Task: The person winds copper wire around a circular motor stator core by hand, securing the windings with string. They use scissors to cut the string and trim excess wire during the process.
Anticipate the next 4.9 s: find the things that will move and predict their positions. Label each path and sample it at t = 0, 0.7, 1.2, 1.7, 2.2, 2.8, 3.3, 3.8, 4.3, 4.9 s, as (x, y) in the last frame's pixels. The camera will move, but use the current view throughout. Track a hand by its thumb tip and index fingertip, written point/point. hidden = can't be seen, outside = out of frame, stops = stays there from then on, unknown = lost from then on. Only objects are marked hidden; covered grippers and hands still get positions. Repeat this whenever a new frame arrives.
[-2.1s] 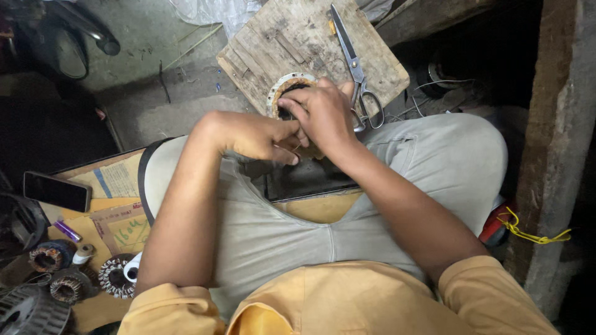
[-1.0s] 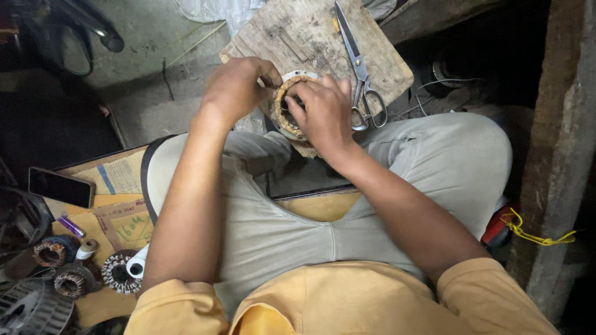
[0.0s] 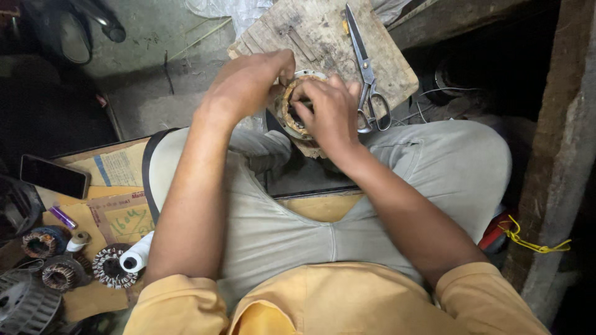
thin lacing string: (287, 89) (293, 94) (296, 96) (279, 86) (295, 94) (296, 117) (290, 93) (293, 85) (296, 95) (294, 72)
left hand: (279, 87)/(284, 71) (281, 86)/(283, 77) (289, 81)/(283, 60) (275, 89)/(273, 77) (286, 103)/(290, 93) (296, 155)/(303, 154) (276, 89)/(284, 77) (281, 83)/(287, 77) (286, 73)/(291, 63) (294, 78)/(292, 60)
right hand: (296, 103)/(298, 98) (291, 121)/(301, 119) (302, 111)/(307, 96) (299, 118)/(303, 100) (309, 115)/(302, 98) (299, 97)/(305, 95) (302, 98)/(310, 97) (298, 100)/(306, 94) (303, 111)/(311, 86) (281, 134)/(313, 72)

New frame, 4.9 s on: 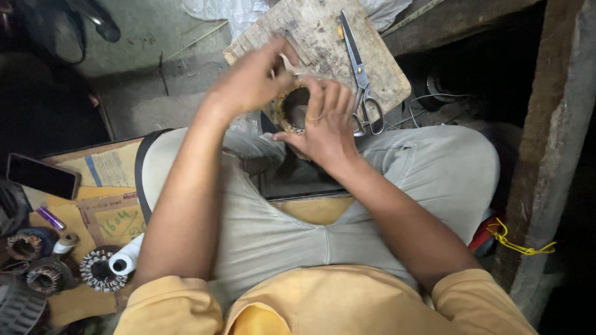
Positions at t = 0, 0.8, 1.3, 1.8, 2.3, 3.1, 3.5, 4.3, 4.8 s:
thin lacing string: (291, 74) (312, 128) (310, 131) (307, 137) (293, 118) (294, 103) (298, 100) (295, 102) (290, 93)
left hand: (290, 80)/(289, 63) (295, 154)/(301, 152) (316, 171)/(305, 165) (295, 161)/(302, 167) (284, 148)/(284, 152) (276, 91)/(278, 88) (270, 92)/(278, 87) (273, 91)/(279, 85) (276, 92)/(277, 83)
right hand: (277, 135)/(310, 75) (318, 101)/(318, 93) (303, 112)/(303, 100) (301, 105)/(298, 95) (301, 106)/(305, 97) (295, 118)/(305, 98) (309, 96)/(312, 87) (306, 105)/(311, 98) (300, 100)/(307, 95)

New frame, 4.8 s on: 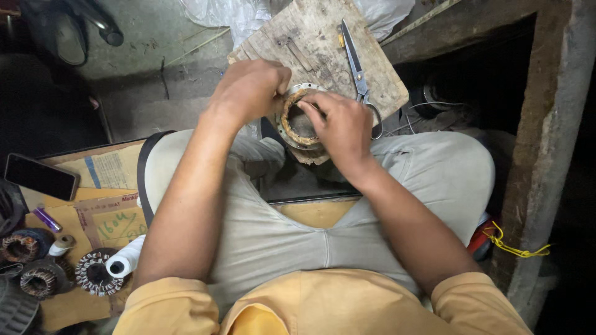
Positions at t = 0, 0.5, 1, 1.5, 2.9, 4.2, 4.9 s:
thin lacing string: (292, 99) (290, 99) (295, 105) (289, 101) (300, 111) (323, 155) (294, 111)
left hand: (277, 98)/(278, 89) (277, 99)/(281, 94) (273, 99)/(281, 93) (275, 93)/(276, 82) (290, 78)/(286, 64) (324, 198)/(336, 192) (263, 84)/(258, 81)
right hand: (302, 105)/(308, 100) (299, 108)/(305, 104) (303, 112)/(308, 109) (297, 113)/(308, 104) (313, 127)/(318, 115) (299, 123)/(305, 117) (304, 111)/(310, 111)

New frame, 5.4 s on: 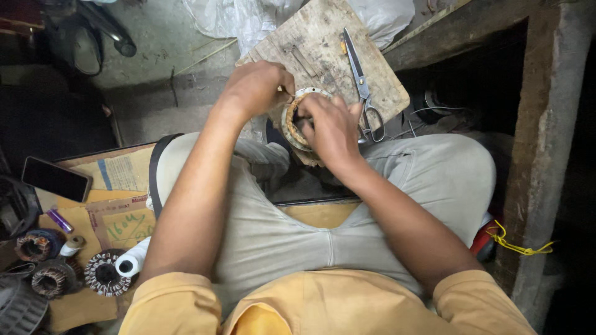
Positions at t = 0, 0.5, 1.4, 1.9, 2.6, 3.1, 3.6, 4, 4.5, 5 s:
copper-wound stator with metal rim: (310, 118) (309, 118) (306, 116) (308, 116) (310, 117) (312, 110) (310, 109) (311, 109) (310, 109) (307, 106)
thin lacing string: (292, 97) (291, 92) (297, 108) (299, 107) (287, 100) (305, 112) (304, 132) (298, 109) (305, 107) (298, 103)
left hand: (281, 94)/(288, 92) (288, 94)/(287, 85) (282, 71)/(287, 58) (277, 70)/(290, 55) (277, 45)/(261, 27) (305, 169)/(299, 168) (300, 176)/(301, 176) (286, 84)/(295, 77) (285, 82)/(295, 72) (294, 86)/(293, 62)
right hand: (307, 123)/(304, 113) (307, 120)/(303, 115) (309, 126)/(306, 106) (312, 122)/(310, 109) (298, 137)/(302, 120) (319, 137)/(310, 128) (302, 107)/(307, 106) (304, 104)/(311, 107) (298, 121)/(310, 105) (297, 128)/(303, 90)

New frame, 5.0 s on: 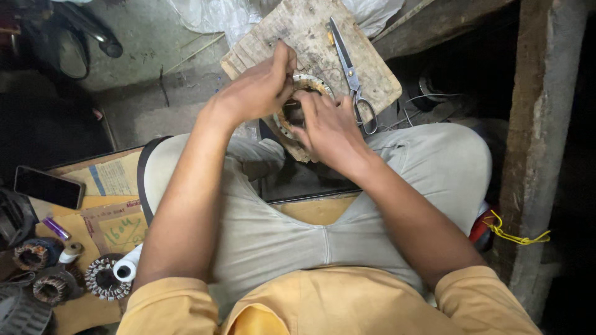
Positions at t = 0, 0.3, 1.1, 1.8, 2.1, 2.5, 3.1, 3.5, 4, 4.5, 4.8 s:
thin lacing string: (293, 104) (295, 106) (290, 82) (265, 81) (267, 75) (265, 92) (295, 113) (300, 126) (290, 108) stops
left hand: (289, 87)/(287, 62) (282, 91)/(291, 64) (286, 78)/(284, 54) (244, 27)/(244, 23) (268, 34)/(250, 41) (272, 39)/(249, 37) (288, 152)/(297, 143) (298, 162)/(299, 161) (267, 82)/(266, 73) (270, 88)/(278, 82) (270, 87)/(276, 85)
right hand: (294, 130)/(298, 91) (282, 138)/(313, 68) (297, 140)/(308, 106) (299, 140)/(306, 113) (302, 139)/(307, 118) (303, 140)/(310, 119) (309, 111)/(314, 104) (292, 105)/(295, 98) (296, 105)/(299, 104) stops

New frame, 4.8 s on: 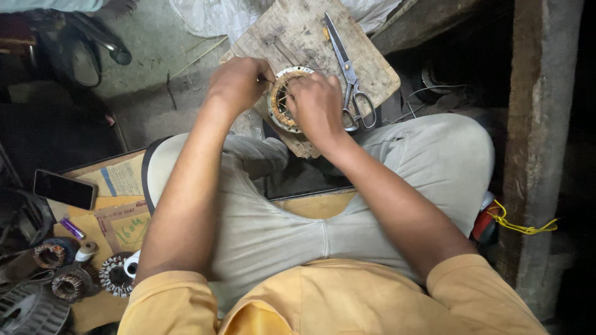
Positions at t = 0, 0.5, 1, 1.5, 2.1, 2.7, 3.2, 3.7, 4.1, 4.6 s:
copper-wound stator with metal rim: (297, 98) (294, 97) (292, 98) (291, 103) (296, 100) (284, 97) (289, 100) (303, 106) (316, 101) (320, 105)
thin lacing string: (281, 98) (277, 88) (274, 90) (279, 88) (283, 96) hidden hidden (278, 125) (289, 129) (294, 125)
left hand: (262, 82)/(268, 80) (263, 82)/(268, 78) (266, 86)/(270, 81) (271, 86)/(272, 79) (273, 101)/(268, 85) (284, 103)/(263, 76) (269, 85)/(263, 86) (285, 98)/(281, 83) (304, 100)/(295, 82) (302, 105)/(299, 83)
right hand: (288, 97)/(292, 96) (281, 94)/(289, 95) (278, 93)/(285, 93) (280, 103)/(285, 103) (291, 108)/(286, 99) (275, 94)/(277, 87) (276, 98)/(277, 93) (300, 108)/(304, 100) (326, 108)/(323, 104) (325, 113)/(320, 109)

